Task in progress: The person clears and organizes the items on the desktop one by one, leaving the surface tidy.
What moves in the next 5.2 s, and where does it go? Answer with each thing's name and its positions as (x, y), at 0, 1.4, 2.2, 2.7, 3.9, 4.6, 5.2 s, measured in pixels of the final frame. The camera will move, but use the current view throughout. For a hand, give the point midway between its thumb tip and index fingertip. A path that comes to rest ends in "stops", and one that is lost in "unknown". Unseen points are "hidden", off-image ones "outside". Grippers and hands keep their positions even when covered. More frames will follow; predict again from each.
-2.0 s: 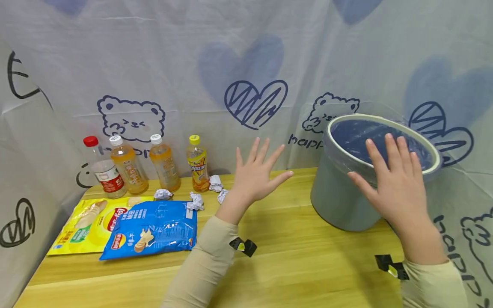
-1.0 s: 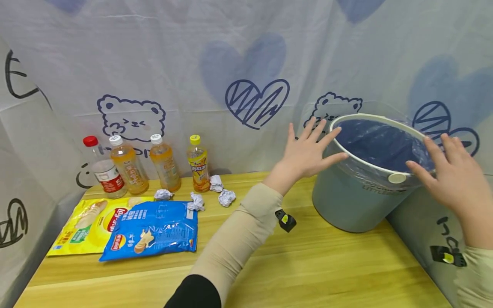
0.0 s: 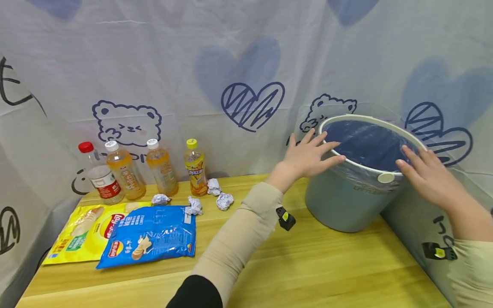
gray-blue trash can with white rim: (359, 174) (320, 172) (307, 172) (292, 172) stops
right hand: (393, 153) (351, 141) (330, 136) (313, 135) unknown

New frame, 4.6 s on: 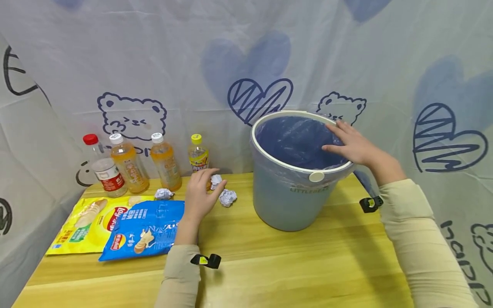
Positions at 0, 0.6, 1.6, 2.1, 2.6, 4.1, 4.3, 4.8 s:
crumpled white paper ball: (227, 198) (227, 198) (228, 197) (227, 194) (226, 187) (219, 164) (215, 158) (220, 139)
left hand: (223, 175) (221, 189) (226, 195) (226, 193) (226, 188) (218, 168) (214, 162) (216, 146)

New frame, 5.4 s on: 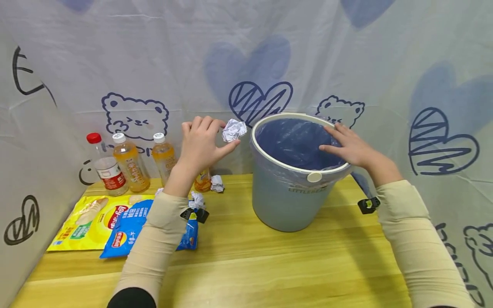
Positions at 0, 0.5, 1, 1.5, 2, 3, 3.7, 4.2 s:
crumpled white paper ball: (234, 130) (253, 121) (267, 119) (274, 122) (279, 122) hidden hidden hidden
left hand: (231, 137) (248, 127) (262, 125) (270, 127) (275, 126) (267, 127) (244, 131) (228, 142)

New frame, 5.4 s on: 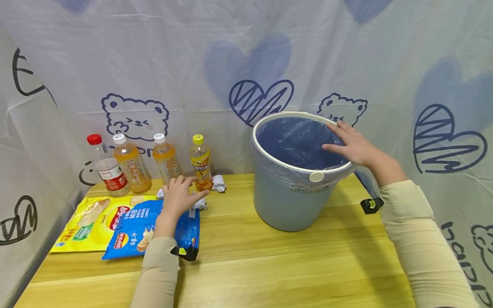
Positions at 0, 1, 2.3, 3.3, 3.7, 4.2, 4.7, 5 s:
crumpled white paper ball: (200, 204) (200, 201) (208, 189) (221, 176) (227, 161) (233, 145) (242, 130) (249, 127)
left hand: (204, 184) (202, 198) (210, 188) (222, 176) (227, 163) (232, 147) (241, 134) (247, 131)

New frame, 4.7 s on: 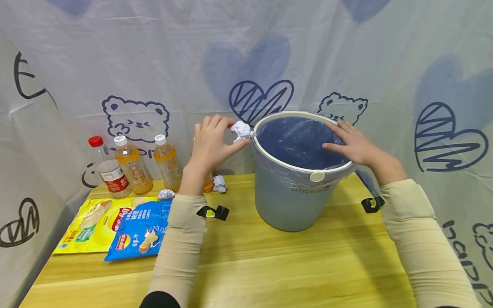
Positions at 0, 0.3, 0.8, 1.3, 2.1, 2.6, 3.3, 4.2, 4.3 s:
crumpled white paper ball: (242, 131) (249, 127) (265, 125) (276, 125) (281, 138) hidden hidden hidden hidden
left hand: (241, 135) (248, 131) (262, 128) (273, 127) (276, 131) (275, 131) (269, 128) (241, 140) (239, 143)

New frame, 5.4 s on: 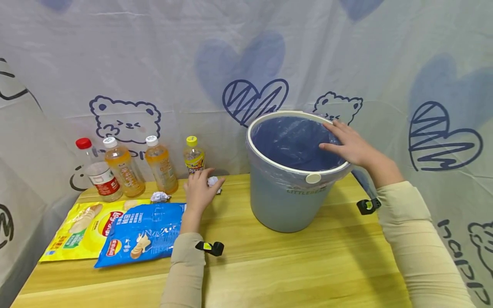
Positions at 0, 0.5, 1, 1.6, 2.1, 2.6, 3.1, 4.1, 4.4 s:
crumpled white paper ball: (214, 183) (214, 183) (215, 184) (217, 185) (219, 193) (219, 196) (220, 196) (219, 178) (221, 172)
left hand: (220, 173) (218, 178) (218, 180) (219, 184) (220, 190) (221, 194) (221, 193) (221, 177) (221, 171)

